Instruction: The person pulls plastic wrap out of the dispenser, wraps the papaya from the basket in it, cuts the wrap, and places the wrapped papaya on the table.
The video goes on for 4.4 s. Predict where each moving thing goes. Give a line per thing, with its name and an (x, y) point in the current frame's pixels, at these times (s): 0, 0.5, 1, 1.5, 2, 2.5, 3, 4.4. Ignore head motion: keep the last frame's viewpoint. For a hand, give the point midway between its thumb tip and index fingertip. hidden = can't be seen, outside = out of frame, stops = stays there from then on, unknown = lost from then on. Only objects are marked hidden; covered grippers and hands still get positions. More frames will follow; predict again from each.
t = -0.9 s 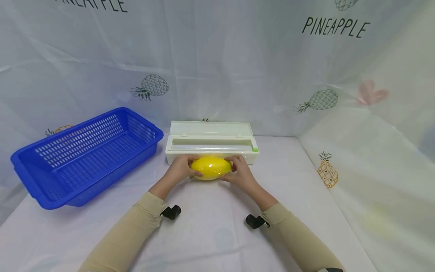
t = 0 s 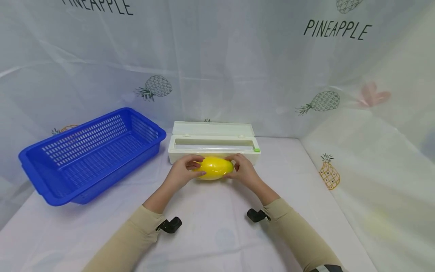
clear plastic wrap sheet: (213, 164) (212, 163) (211, 162) (211, 161) (211, 160) (210, 162) (210, 162) (235, 162)
left hand: (205, 167) (203, 168) (202, 168) (202, 166) (202, 164) (202, 166) (201, 166) (215, 153)
right hand: (225, 169) (224, 168) (224, 167) (221, 169) (221, 168) (220, 170) (219, 168) (241, 160)

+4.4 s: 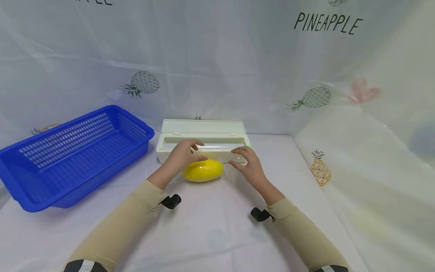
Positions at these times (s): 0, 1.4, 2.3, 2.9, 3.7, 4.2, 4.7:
green slide cutter: hidden (250, 147) (242, 146) (225, 147) (205, 148) (188, 148) (173, 147)
left hand: (205, 152) (252, 148) (241, 150) (226, 151) (204, 152) (188, 152) (172, 151)
right hand: (231, 159) (246, 149) stops

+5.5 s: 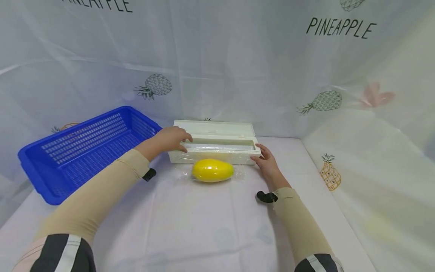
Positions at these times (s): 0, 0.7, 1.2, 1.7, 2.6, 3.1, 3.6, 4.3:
left hand: (188, 148) (201, 152) (199, 153) (199, 153) (201, 156) (203, 160) (206, 171) (206, 175)
right hand: (255, 151) (257, 150) (237, 146) (224, 152) (218, 167) (219, 167) (218, 165) (217, 171)

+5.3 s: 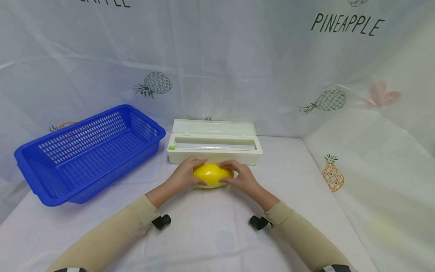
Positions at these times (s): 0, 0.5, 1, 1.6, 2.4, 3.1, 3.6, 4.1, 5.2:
clear plastic wrap sheet: (213, 175) (212, 176) (213, 179) (212, 189) (217, 189) stops
left hand: (208, 173) (207, 177) (207, 184) (213, 181) (218, 178) stops
right hand: (220, 174) (213, 174) (215, 182) (219, 182) (222, 180) (231, 199) (229, 212) (231, 217) (233, 223)

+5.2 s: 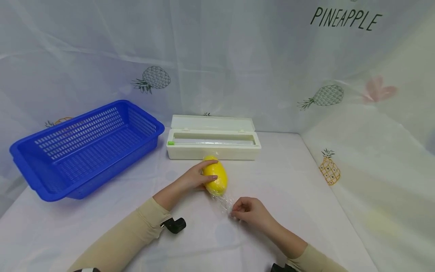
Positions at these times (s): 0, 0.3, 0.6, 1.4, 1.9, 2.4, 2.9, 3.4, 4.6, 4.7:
left hand: (218, 171) (218, 171) (218, 169) (218, 166) (220, 188) (225, 208) (226, 202) (223, 195) (219, 184) (220, 184)
right hand: (233, 217) (236, 213) (230, 216) (228, 209) (227, 207) (228, 205) (230, 202) (229, 197) (228, 184) (227, 184)

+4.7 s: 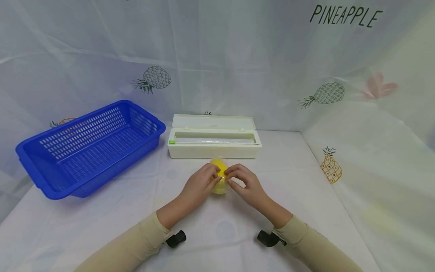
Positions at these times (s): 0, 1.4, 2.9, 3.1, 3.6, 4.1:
left hand: (220, 182) (218, 182) (214, 173) (215, 171) (206, 161) (206, 162)
right hand: (227, 183) (227, 174) (220, 176) (218, 175) (214, 169) (214, 168)

